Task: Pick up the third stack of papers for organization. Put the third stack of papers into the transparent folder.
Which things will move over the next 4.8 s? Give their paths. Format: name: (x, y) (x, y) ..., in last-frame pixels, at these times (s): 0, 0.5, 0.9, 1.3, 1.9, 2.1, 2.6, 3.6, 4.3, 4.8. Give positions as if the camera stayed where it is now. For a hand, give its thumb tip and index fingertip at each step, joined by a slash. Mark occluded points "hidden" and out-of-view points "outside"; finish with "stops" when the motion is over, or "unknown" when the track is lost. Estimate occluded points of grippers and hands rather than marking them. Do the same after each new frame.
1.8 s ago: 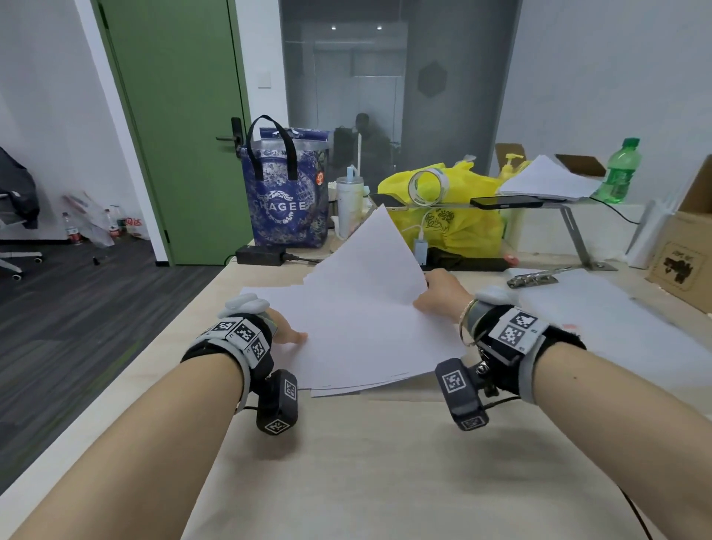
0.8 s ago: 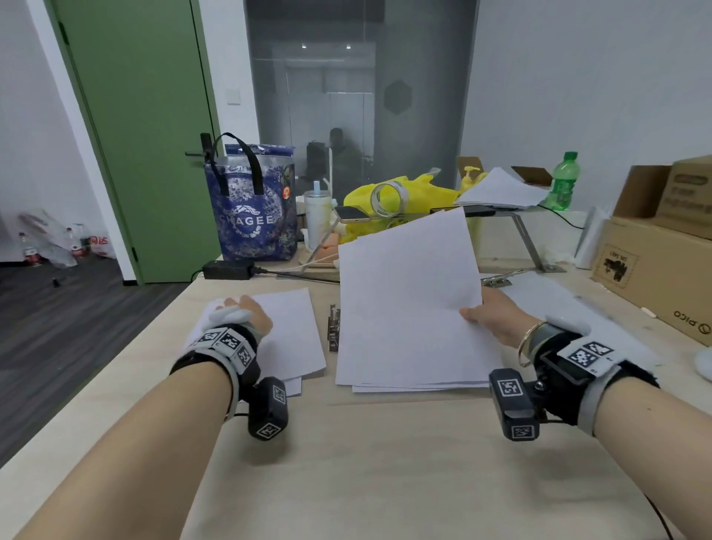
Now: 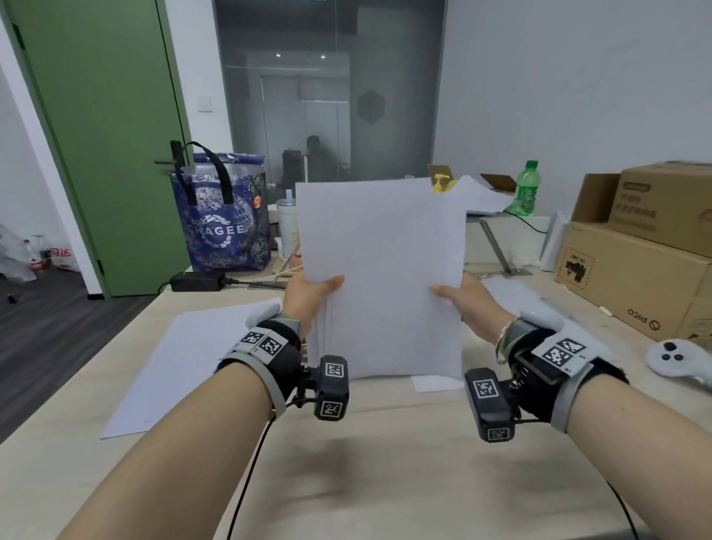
thick stack of white paper: (384, 278) (399, 269) (402, 263) (407, 264) (402, 270) (401, 293) (374, 331) (361, 337) (361, 347) (362, 344)
left hand: (342, 279)/(332, 266) (354, 258)/(345, 249) (346, 249)/(337, 240) (343, 262)/(336, 252) (350, 291)/(340, 281) (348, 306)/(348, 299) (291, 313)/(295, 316) (306, 292)/(308, 313) (304, 336)/(300, 336) (307, 363)/(287, 364)
right hand: (432, 287)/(431, 273) (445, 264)/(440, 253) (448, 240)/(452, 232) (444, 255)/(447, 244) (445, 275)/(439, 265) (445, 280)/(442, 274) (425, 318)/(421, 317) (414, 335)/(414, 333) (411, 336)/(411, 337) (416, 324)/(414, 328)

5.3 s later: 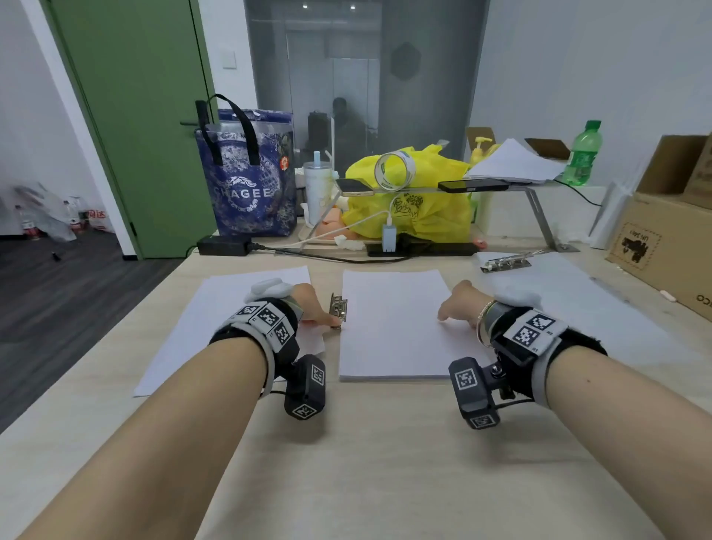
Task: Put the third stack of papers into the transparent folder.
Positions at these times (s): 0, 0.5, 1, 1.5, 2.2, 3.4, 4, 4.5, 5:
thick stack of white paper: (398, 321) (342, 311) stops
thin stack of white paper: (217, 317) (244, 322) (217, 326) (207, 279) (378, 253) (485, 338) (312, 355) (363, 325) (423, 275)
transparent folder with metal clips: (523, 295) (523, 295) (523, 295) (523, 295) (523, 295) (548, 294) (414, 340) (325, 372) (325, 372)
left hand: (340, 318)/(311, 320) (224, 316)/(194, 318) (208, 314)/(185, 317) (156, 289)/(160, 285) (308, 266)/(315, 261) (379, 306)/(353, 314) unknown
right hand: (444, 316)/(459, 303) (318, 332)/(328, 307) (294, 365)/(303, 334) (281, 332)/(307, 305) (418, 272)/(417, 278) (523, 332)/(533, 323) (396, 338)/(403, 337) (425, 310)/(416, 313) (462, 286)/(449, 273)

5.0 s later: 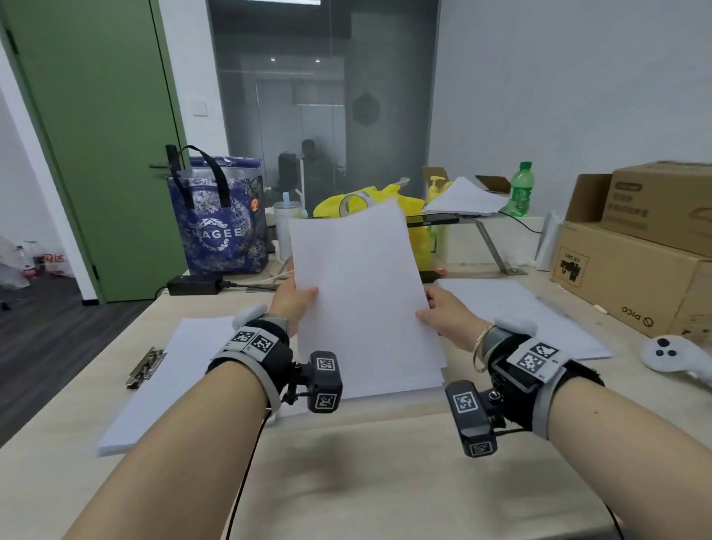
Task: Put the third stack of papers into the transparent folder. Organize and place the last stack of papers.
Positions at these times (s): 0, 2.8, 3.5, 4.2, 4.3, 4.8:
thin stack of white paper: (365, 303) (378, 363) (365, 358) (367, 359) (363, 353) (363, 353)
left hand: (315, 291)/(316, 283) (324, 331)/(319, 327) (319, 333)/(315, 336) (340, 349)/(316, 329) (339, 348)/(316, 327) (341, 346)/(317, 324)
right hand: (418, 311)/(407, 300) (414, 334)/(413, 325) (400, 331)/(398, 340) (388, 324)/(400, 310) (383, 308)/(396, 295) (377, 292)/(381, 296)

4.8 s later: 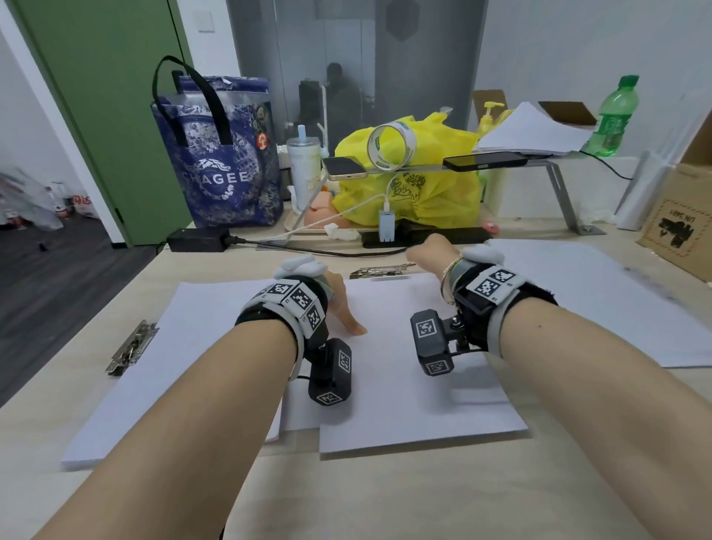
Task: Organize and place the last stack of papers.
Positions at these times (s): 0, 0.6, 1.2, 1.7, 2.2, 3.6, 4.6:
thick stack of white paper: (187, 356) (187, 356) (187, 356) (187, 356) (187, 356) (240, 343) (254, 319)
transparent folder with metal clips: (300, 395) (300, 395) (300, 395) (300, 395) (300, 395) (319, 337) (335, 329)
left hand: (366, 329)/(337, 295) (367, 323)/(333, 289) (366, 325)/(330, 286) (364, 326)/(333, 286) (365, 325)/(330, 290) (204, 337)/(172, 331) (165, 290)/(155, 283)
right hand: (414, 258)/(419, 266) (370, 253)/(376, 258) (365, 266)/(363, 268) (351, 275)/(356, 278) (348, 272)/(360, 268) (308, 449)/(309, 366) (321, 430)/(332, 355)

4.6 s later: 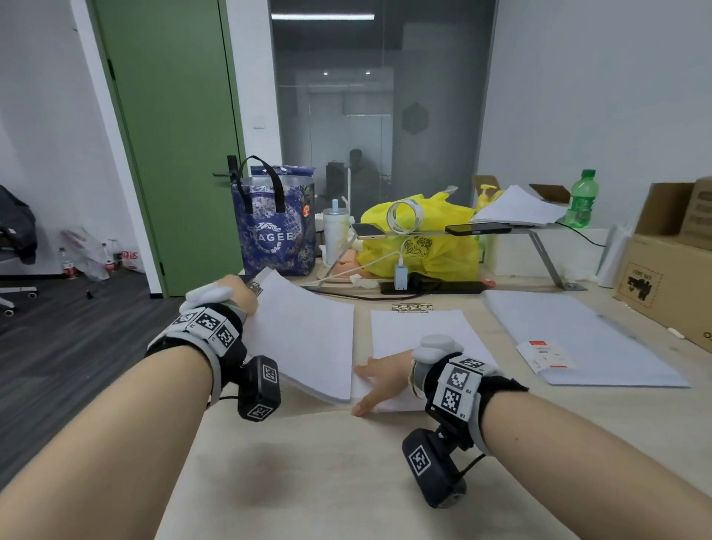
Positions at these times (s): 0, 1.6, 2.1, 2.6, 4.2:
thick stack of white paper: (300, 337) (434, 332) (425, 351) (430, 345) (571, 329)
thin stack of white paper: (423, 345) (423, 345) (423, 345) (449, 399) hidden
transparent folder with metal clips: (360, 347) (442, 353) (432, 358) (436, 350) (577, 332)
left hand: (247, 308)/(238, 305) (406, 323)/(399, 332) (387, 359)/(367, 370) (381, 353)/(387, 349) (566, 347)/(531, 333)
right hand: (351, 411)/(358, 365) (485, 334)/(489, 327) (495, 359)/(496, 343) (489, 395)/(488, 368) (652, 380)/(682, 375)

